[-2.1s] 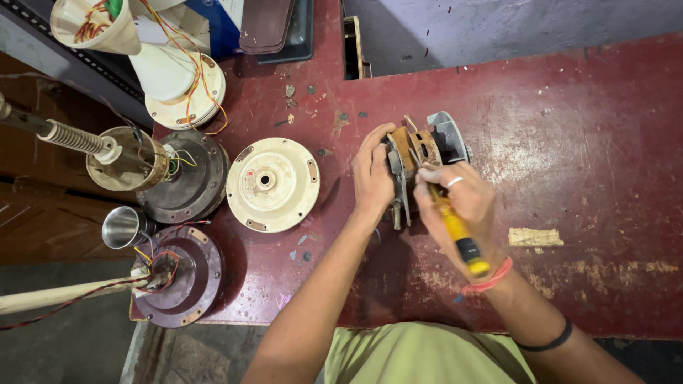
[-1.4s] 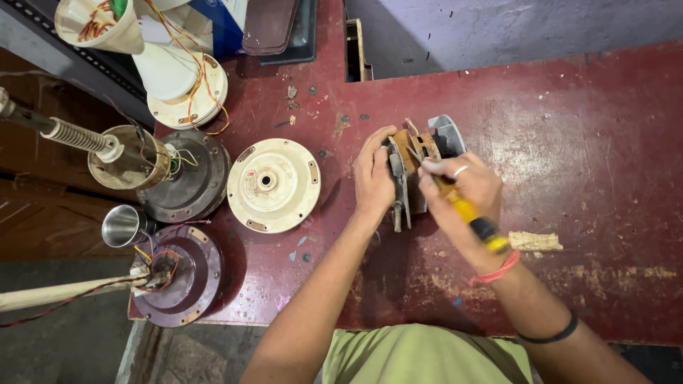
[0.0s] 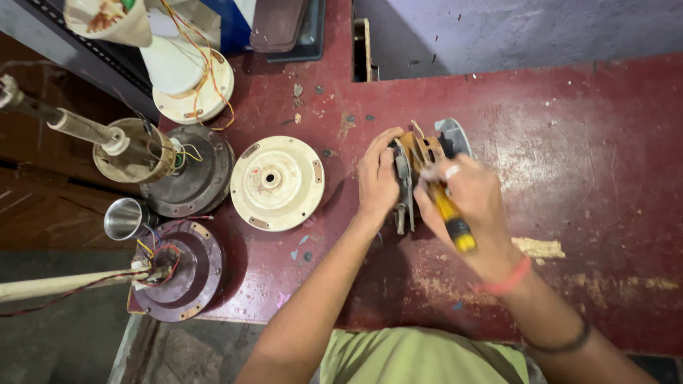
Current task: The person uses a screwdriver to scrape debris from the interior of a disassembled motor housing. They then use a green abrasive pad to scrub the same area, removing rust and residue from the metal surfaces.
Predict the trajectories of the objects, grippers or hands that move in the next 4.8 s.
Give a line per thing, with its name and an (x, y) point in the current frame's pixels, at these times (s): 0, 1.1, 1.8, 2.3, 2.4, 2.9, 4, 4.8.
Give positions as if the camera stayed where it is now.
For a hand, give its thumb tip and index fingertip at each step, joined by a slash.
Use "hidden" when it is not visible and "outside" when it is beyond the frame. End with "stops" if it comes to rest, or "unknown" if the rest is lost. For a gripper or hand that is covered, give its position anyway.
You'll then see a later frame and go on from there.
yellow-handled screwdriver: (440, 199) (438, 205) (438, 200) (441, 221) (439, 213) (437, 216) (432, 222) (436, 206)

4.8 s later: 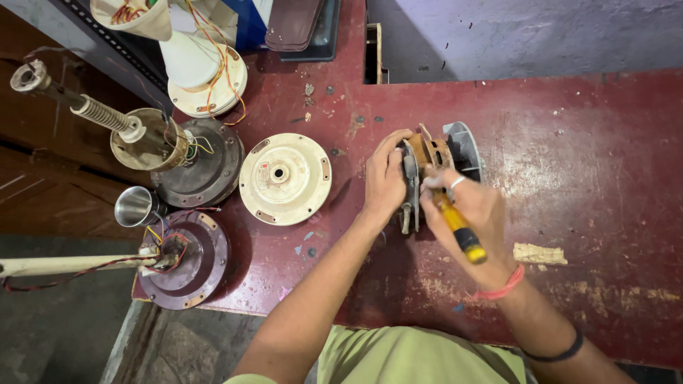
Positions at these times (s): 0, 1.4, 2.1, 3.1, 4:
yellow-handled screwdriver: (444, 205) (449, 202) (606, 182) (529, 228) (529, 228)
green abrasive pad: hidden hidden (474, 222) (473, 229) (414, 140)
right hand: (431, 188)/(435, 181) (434, 177)/(438, 172) (603, 174)/(618, 171) (465, 237)/(482, 223) (417, 127)/(419, 124)

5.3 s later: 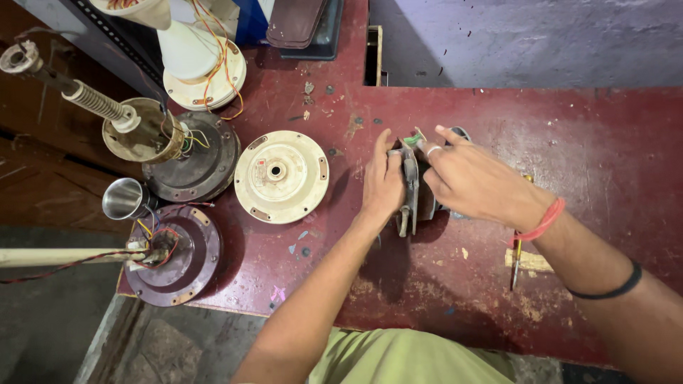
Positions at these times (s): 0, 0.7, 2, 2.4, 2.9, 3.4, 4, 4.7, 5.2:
green abrasive pad: (413, 141) (428, 145) (436, 144) (435, 145) (434, 159) (438, 146) (438, 146) (437, 150) (437, 152)
rusty motor with grey impeller: (430, 186) (438, 191) (441, 194) (444, 194) (443, 195) (442, 194) (442, 193) (440, 193) (445, 196)
left hand: (394, 154)/(388, 131) (404, 155)/(409, 130) (408, 154)/(419, 140) stops

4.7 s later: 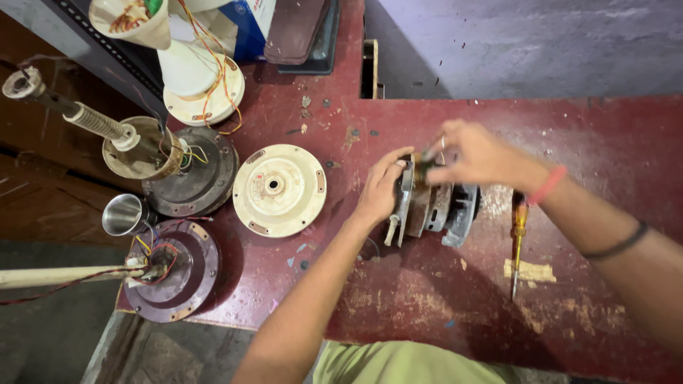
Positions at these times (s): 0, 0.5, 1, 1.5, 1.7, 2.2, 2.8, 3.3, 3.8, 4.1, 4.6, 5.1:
green abrasive pad: (427, 162) (427, 164) (426, 150) (510, 78) (574, 104) (525, 133) (429, 162) (429, 162) (430, 171) (430, 170) (430, 164) (432, 153)
right hand: (433, 181)/(430, 163) (429, 175)/(428, 159) (430, 173)/(429, 157) (530, 83)/(500, 86) (629, 99)/(573, 109) (555, 130)/(531, 127) (427, 180)/(429, 167) (426, 178)/(430, 166) (431, 181)/(435, 174) (429, 183)/(432, 168) (428, 180)/(432, 165) (429, 173)/(433, 163)

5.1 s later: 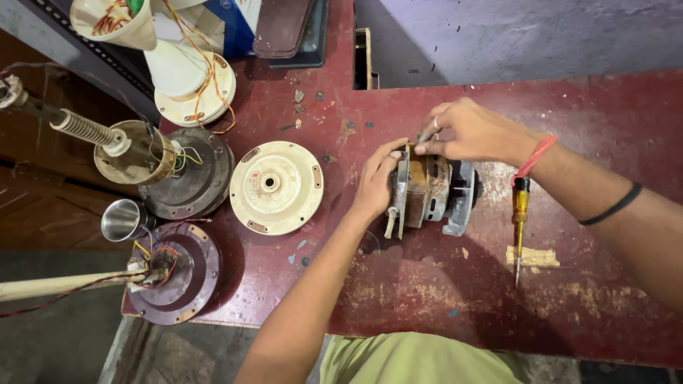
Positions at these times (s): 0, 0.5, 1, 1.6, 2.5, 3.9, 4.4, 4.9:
green abrasive pad: (425, 139) (423, 160) (422, 142) (426, 164) (459, 111) (553, 149) (551, 145) (555, 140)
rusty motor with grey impeller: (432, 192) (432, 196) (431, 193) (433, 196) (433, 192) (425, 177) (426, 173) (424, 203)
left hand: (395, 155)/(406, 141) (395, 156)/(406, 142) (394, 156)/(405, 141) (396, 155)/(406, 141) (393, 159)/(404, 144) (391, 157)/(400, 140) (390, 157)/(398, 141) (385, 175)/(396, 159)
right hand: (423, 159)/(426, 149) (424, 170)/(420, 155) (426, 164)/(422, 150) (429, 169)/(422, 151) (479, 107)/(460, 105) (540, 140)/(549, 139) (530, 142)/(542, 138) (539, 140)/(553, 130)

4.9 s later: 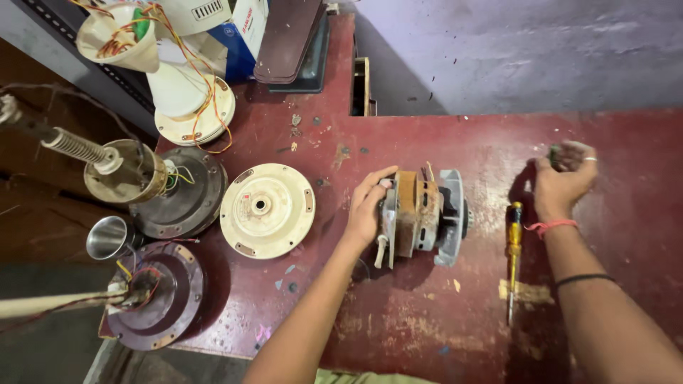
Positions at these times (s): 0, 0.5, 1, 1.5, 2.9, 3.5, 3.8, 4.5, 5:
green abrasive pad: (559, 157) (442, 182) (459, 159) (436, 183) (424, 180) (422, 174) (421, 176) (429, 175) (426, 194)
rusty motor with grey impeller: (423, 215) (428, 225) (427, 221) (424, 229) stops
left hand: (384, 185)/(396, 170) (389, 186)/(402, 171) (390, 184)/(398, 169) (401, 179)/(410, 179) (396, 178)/(405, 178) stops
right hand: (542, 157)/(557, 147) (448, 191)/(447, 181) (459, 161)/(457, 160) (441, 193)/(435, 184) (427, 198)/(420, 192) (425, 193)/(421, 188) (423, 194)/(419, 188) (429, 194)/(429, 189) (428, 196)/(427, 190)

